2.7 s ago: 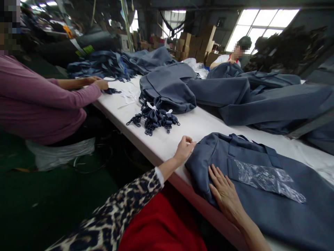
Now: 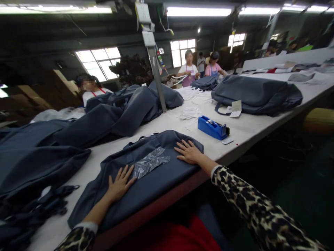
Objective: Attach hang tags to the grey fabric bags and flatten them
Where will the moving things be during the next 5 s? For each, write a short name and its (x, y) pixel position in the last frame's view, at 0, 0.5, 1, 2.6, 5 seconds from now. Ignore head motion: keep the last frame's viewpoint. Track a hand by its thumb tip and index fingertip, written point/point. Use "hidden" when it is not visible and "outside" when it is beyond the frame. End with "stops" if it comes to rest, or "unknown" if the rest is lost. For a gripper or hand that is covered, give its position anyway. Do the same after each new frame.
grey fabric bag: (142, 174) (148, 176) (149, 174) (147, 163) (127, 156)
left hand: (132, 179)/(132, 168) (135, 181)/(133, 169) (142, 155)/(141, 151) (120, 157)/(124, 153) (111, 158)/(124, 152)
right hand: (176, 158)/(174, 149) (178, 160)/(175, 151) (180, 161)/(174, 151) (159, 136)/(161, 136) unknown

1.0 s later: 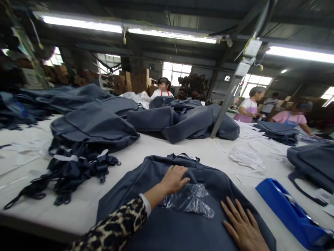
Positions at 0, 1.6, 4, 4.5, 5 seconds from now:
grey fabric bag: (180, 209) (183, 192) (176, 177) (175, 185) (175, 203)
left hand: (185, 182)/(184, 174) (162, 164)/(166, 162) (163, 168)/(174, 169) (160, 179)/(158, 182) (152, 177)/(147, 179)
right hand: (224, 224)/(221, 204) (208, 169)/(209, 169) unknown

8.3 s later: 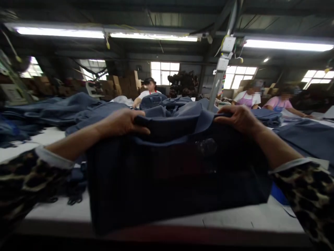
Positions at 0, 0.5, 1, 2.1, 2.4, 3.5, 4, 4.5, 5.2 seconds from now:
grey fabric bag: (177, 167) (174, 174) (170, 173) (163, 173) (164, 173) (167, 177) stops
right hand: (214, 118)/(219, 116) (215, 201)/(205, 191) (213, 217)/(205, 198) (227, 184)/(229, 184) (230, 181)/(233, 182) (227, 195)/(226, 194) (241, 183)/(241, 188) (238, 191)/(238, 182) (220, 212)/(221, 195)

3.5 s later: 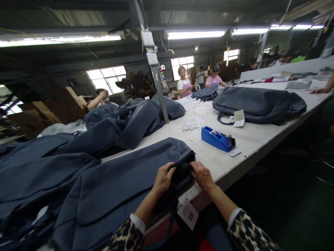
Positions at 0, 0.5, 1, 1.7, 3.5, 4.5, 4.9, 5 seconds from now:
grey fabric bag: (125, 190) (124, 192) (124, 188) (128, 189) (114, 190) (110, 193) (120, 184) (124, 184)
left hand: (176, 166)/(179, 166) (176, 170)/(180, 168) (177, 176)/(177, 166) (162, 190)/(163, 176) (67, 240)/(62, 227) (65, 240)/(81, 230) (84, 229)/(82, 230) (82, 231)/(82, 231)
right hand: (189, 170)/(188, 169) (196, 154)/(198, 157) (194, 162)/(192, 155) (188, 187)/(184, 173) (109, 233)/(107, 212) (79, 227)/(94, 216) (88, 246)/(94, 238) (93, 249)/(92, 241)

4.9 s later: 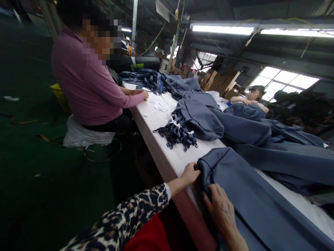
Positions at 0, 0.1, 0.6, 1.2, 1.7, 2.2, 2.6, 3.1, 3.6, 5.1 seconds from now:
grey fabric bag: (258, 206) (258, 209) (260, 217) (267, 226) (268, 229) (271, 226) (275, 226) (271, 230) (264, 222) (255, 214)
left hand: (202, 173)/(200, 171) (199, 170)/(199, 170) (200, 169)/(195, 165) (215, 201)/(221, 192) (215, 201)/(220, 192) (235, 207)/(238, 195) outside outside outside outside
right hand: (206, 192)/(207, 191) (203, 195)/(204, 189) (206, 206)/(208, 189) outside/(226, 244) outside outside/(315, 235) outside outside outside outside

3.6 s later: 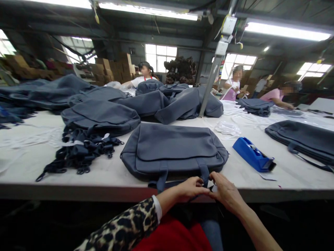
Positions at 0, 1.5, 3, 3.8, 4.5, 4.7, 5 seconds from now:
black and white hang tags: (213, 187) (218, 199) (212, 155) (198, 155) (205, 167) (217, 164) (216, 178)
left hand: (211, 194)/(209, 184) (212, 197)/(213, 197) (193, 164)/(194, 167) (217, 204)/(215, 194) (215, 191)/(212, 192) (216, 193)/(216, 192) (216, 192)/(215, 192)
right hand: (210, 189)/(210, 183) (226, 192)/(225, 193) (217, 153)/(216, 153) (197, 151)/(193, 147) (210, 158)/(211, 160) (219, 173)/(221, 175) (217, 176)/(211, 176)

